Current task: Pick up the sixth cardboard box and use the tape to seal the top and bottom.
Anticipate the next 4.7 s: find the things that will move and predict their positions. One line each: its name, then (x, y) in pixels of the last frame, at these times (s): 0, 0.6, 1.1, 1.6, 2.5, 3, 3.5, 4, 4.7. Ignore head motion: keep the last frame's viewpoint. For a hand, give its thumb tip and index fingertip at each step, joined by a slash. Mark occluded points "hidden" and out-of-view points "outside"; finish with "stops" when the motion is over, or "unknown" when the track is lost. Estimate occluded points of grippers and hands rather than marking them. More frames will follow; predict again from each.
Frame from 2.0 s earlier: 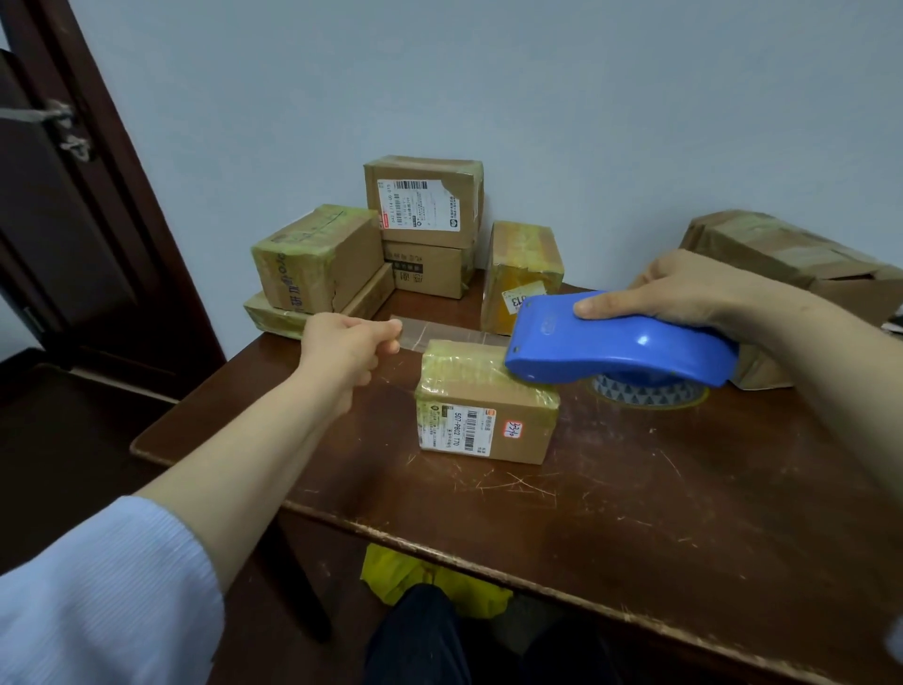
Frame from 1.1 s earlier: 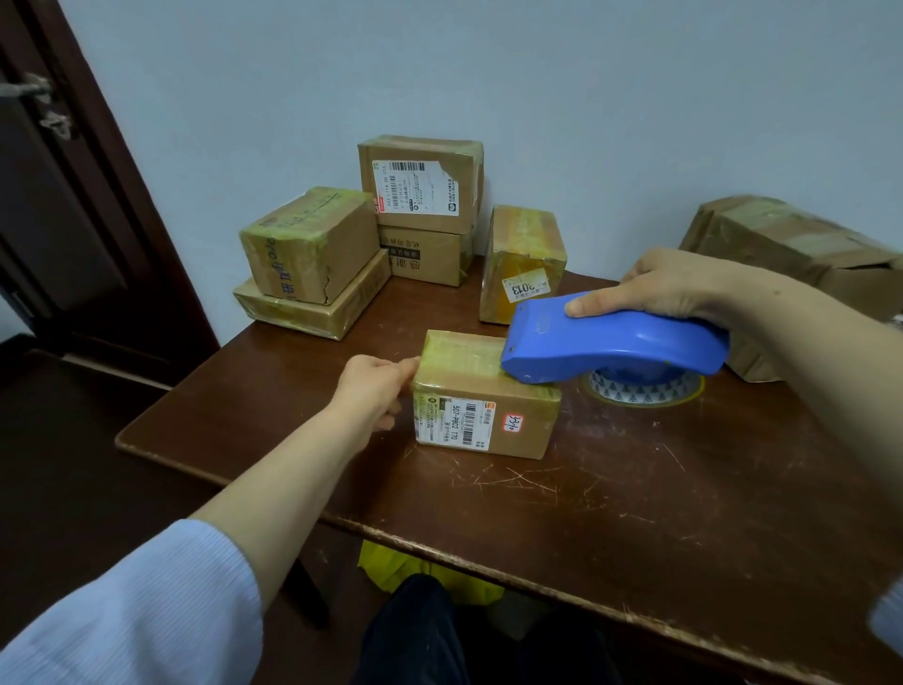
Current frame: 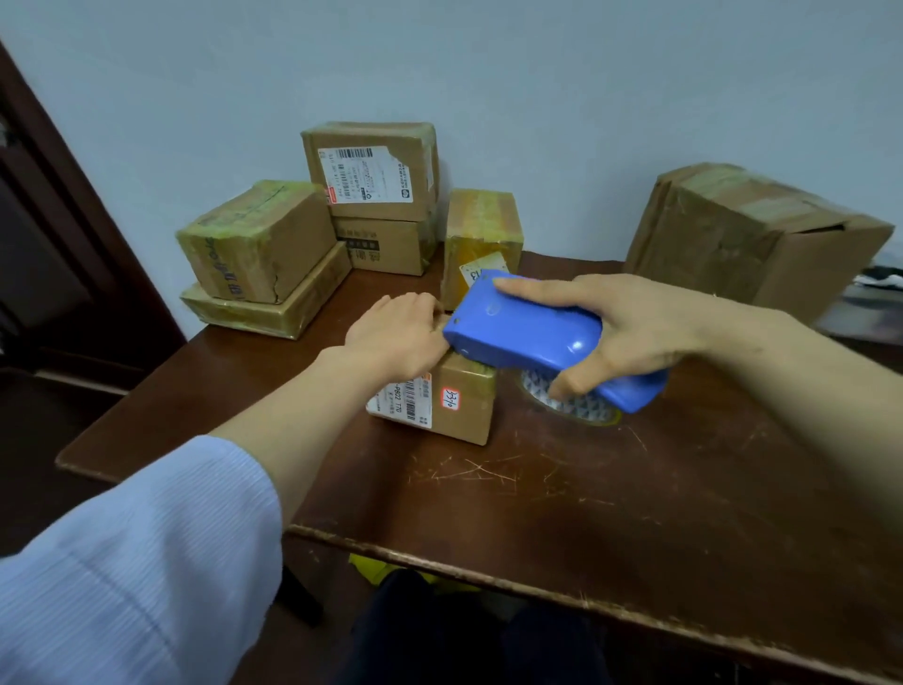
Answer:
blue tape dispenser with tape roll: (553, 343) (623, 402) (601, 366) (583, 338) (592, 367) stops
left hand: (447, 318)/(439, 310) (471, 316)/(469, 300) (497, 337)/(468, 317) (497, 333)/(463, 324) (402, 328)/(385, 354) (416, 340)/(388, 351) (428, 328)/(382, 338) (391, 334)/(361, 327) (369, 347)/(374, 342)
right hand: (543, 401)/(489, 281) (607, 431)/(538, 362) unknown

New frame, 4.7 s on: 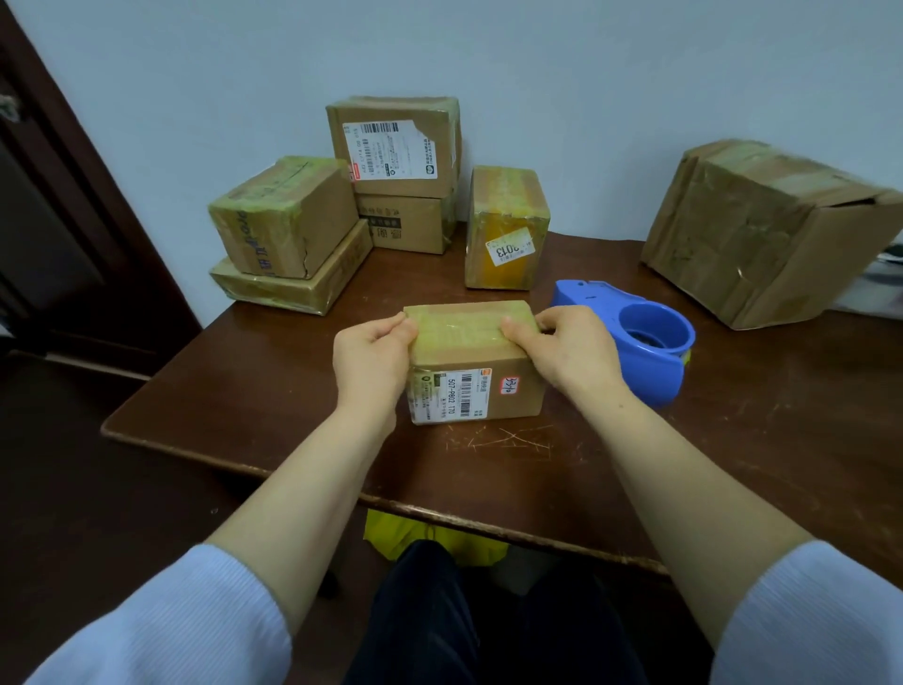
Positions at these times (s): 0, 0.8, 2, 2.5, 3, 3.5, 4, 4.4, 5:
small cardboard box with white label and red sticker: (473, 362) (494, 379) (491, 387) (491, 387) (491, 387) (491, 387) (485, 377) (493, 376) (437, 362)
blue tape dispenser with tape roll: (631, 336) (608, 338) (693, 306) (676, 327) (668, 380) (657, 390) (642, 398) (642, 400) (564, 361)
left hand: (407, 320)/(410, 315) (497, 401)/(515, 293) (520, 247)/(533, 292) (534, 283)/(540, 286) (495, 254)/(485, 280) (496, 267)/(485, 294) (502, 293)/(471, 305) (518, 302)/(504, 292) (476, 354)/(441, 267)
right hand: (502, 313)/(524, 343) (590, 319)/(626, 310) (715, 262)/(701, 276) (680, 280)/(664, 309) (654, 329)/(666, 374) (640, 343)/(647, 386) (634, 364)/(628, 403) (643, 372)/(628, 405) (550, 340)/(551, 293)

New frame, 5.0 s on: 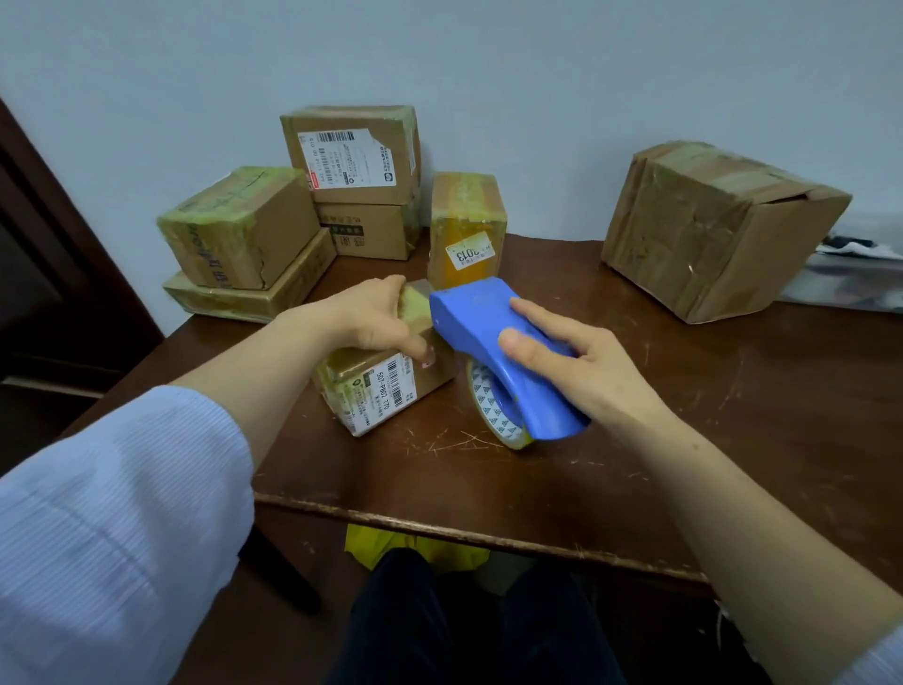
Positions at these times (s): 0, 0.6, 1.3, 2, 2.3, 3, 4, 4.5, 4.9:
small cardboard box with white label and red sticker: (384, 366) (388, 366) (386, 359) (429, 386) (430, 389) (417, 385) (407, 365) stops
blue tape dispenser with tape roll: (506, 360) (528, 372) (565, 301) (587, 327) stops
left hand: (435, 357)/(400, 271) (432, 361)/(403, 273) (434, 360)/(397, 271) (407, 301)/(381, 350) (405, 302)/(382, 346) (396, 295)/(391, 337) (401, 334)/(378, 309) (400, 312)/(382, 297) (393, 302)/(384, 300)
right hand: (496, 339)/(501, 293) (506, 388)/(493, 303) (545, 354)/(570, 273) (420, 291)/(444, 316) (421, 298)/(453, 337) (437, 295)/(435, 328) (436, 315)/(468, 299) (451, 309)/(463, 282) (454, 304)/(455, 304)

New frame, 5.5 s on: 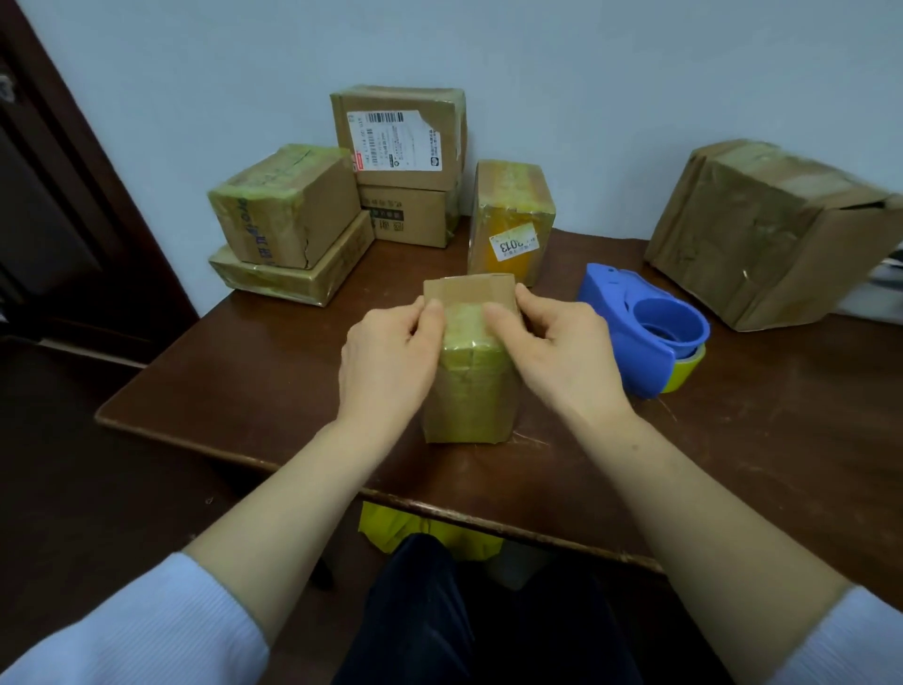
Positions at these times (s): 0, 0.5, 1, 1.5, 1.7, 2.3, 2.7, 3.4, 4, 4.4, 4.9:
small cardboard box with white label and red sticker: (471, 359) (465, 351) (444, 367) (465, 365) (467, 363) (478, 380) (486, 377) (486, 377) (486, 377) (478, 369) (481, 370)
blue tape dispenser with tape roll: (643, 328) (643, 328) (643, 328) (622, 322) (634, 321) (646, 314) (685, 300) (669, 326) (636, 340) (627, 347) (631, 360)
left hand: (438, 287)/(448, 343) (475, 292)/(470, 261) (396, 307)/(358, 330) (500, 365)/(469, 273) (519, 360)/(510, 270) (533, 350)/(495, 278) (519, 228)/(527, 275) (499, 235)/(490, 250) (479, 251)/(469, 276) (482, 277)/(465, 293) (499, 290)/(435, 297)
right hand: (499, 297)/(496, 291) (469, 380)/(479, 317) (453, 400)/(474, 289) (624, 308)/(633, 274) (604, 341)/(660, 349) (629, 322)/(655, 330) (715, 249)/(682, 280) (670, 292)/(658, 325) (624, 303)/(630, 336) (622, 311)/(624, 345) (622, 326)/(620, 361)

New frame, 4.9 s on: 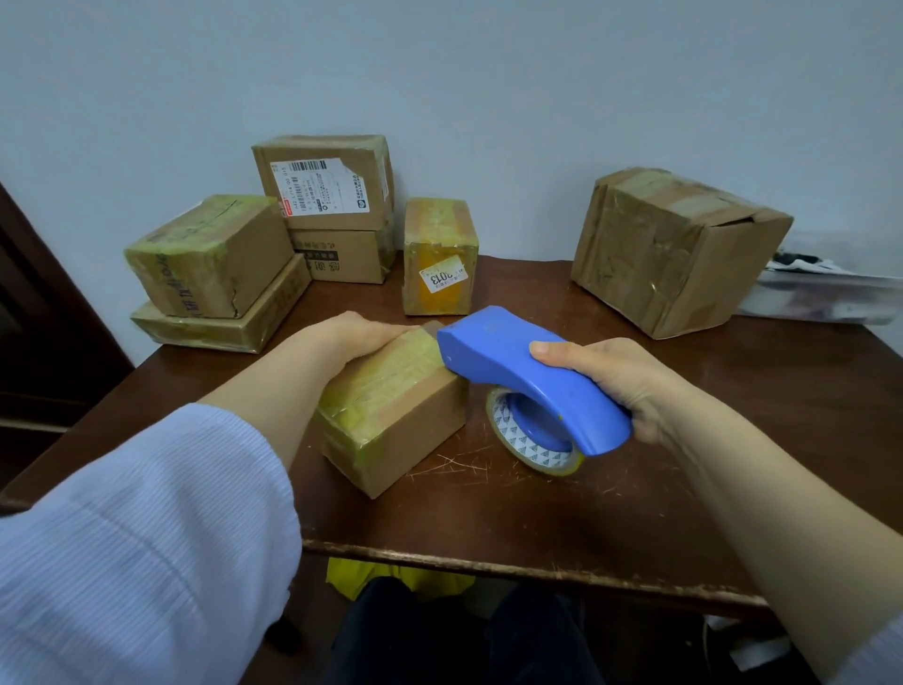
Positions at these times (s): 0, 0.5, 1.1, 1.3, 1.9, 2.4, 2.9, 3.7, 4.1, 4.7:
small cardboard box with white label and red sticker: (394, 408) (384, 407) (382, 411) (382, 410) (370, 409) (380, 415) (377, 389) stops
blue tape dispenser with tape roll: (533, 384) (503, 376) (544, 430) (532, 421) (531, 406) (564, 342) (573, 357) stops
left hand: (424, 325)/(367, 336) (443, 385)/(406, 296) (428, 392)/(398, 318) (428, 393)/(398, 307) (427, 391)/(400, 314) (459, 354)/(398, 343) (388, 306)/(389, 329) (409, 320)/(400, 318) (380, 328)/(374, 312) (389, 378)/(375, 356)
right hand: (526, 352)/(535, 384) (500, 355)/(518, 325) (538, 471)/(522, 344) (523, 455)/(499, 341) (509, 429)/(475, 360) (558, 385)/(572, 323) (410, 294)/(420, 338) (427, 307)/(446, 338) (467, 321)/(448, 352) (453, 359)/(454, 342)

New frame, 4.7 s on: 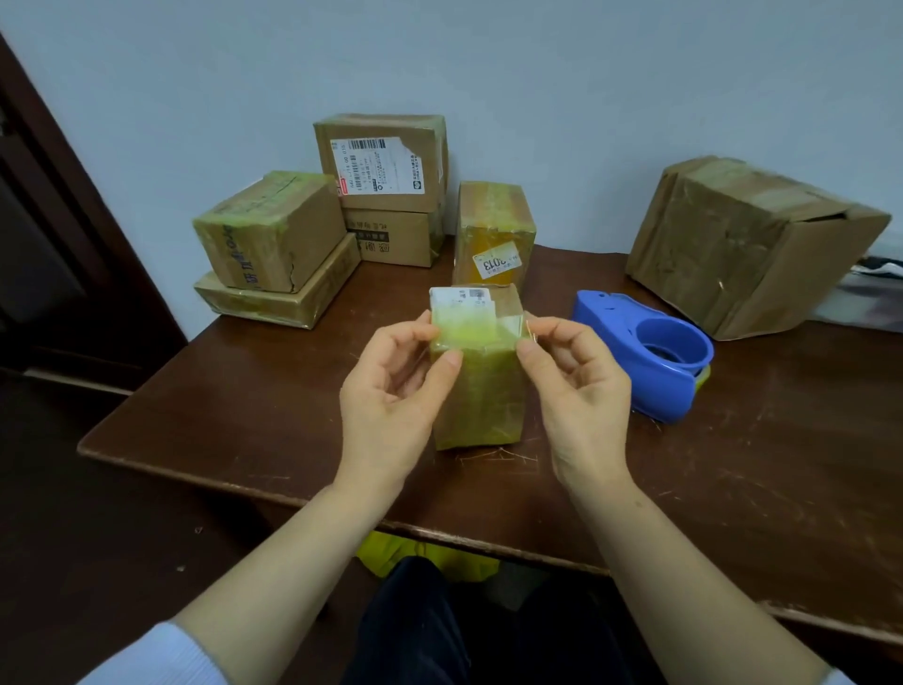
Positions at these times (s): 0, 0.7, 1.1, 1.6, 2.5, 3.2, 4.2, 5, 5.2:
small cardboard box with white label and red sticker: (480, 367) (492, 367) (491, 367) (489, 370) (490, 368) (474, 432) (482, 417) (487, 395) (488, 383)
left hand: (453, 359)/(442, 336) (478, 332)/(442, 291) (457, 327)/(444, 300) (471, 325)/(448, 293) (490, 337)/(448, 283) (477, 323)/(492, 304) (466, 343)/(477, 306) (455, 375)/(426, 332) (461, 346)/(434, 318)
right hand: (520, 345)/(523, 327) (507, 329)/(544, 292) (527, 326)/(513, 336) (513, 325)/(509, 309) (504, 347)/(510, 305) (421, 407)/(436, 338) (521, 461)/(531, 400) (518, 398)/(552, 377) (518, 427)/(554, 307)

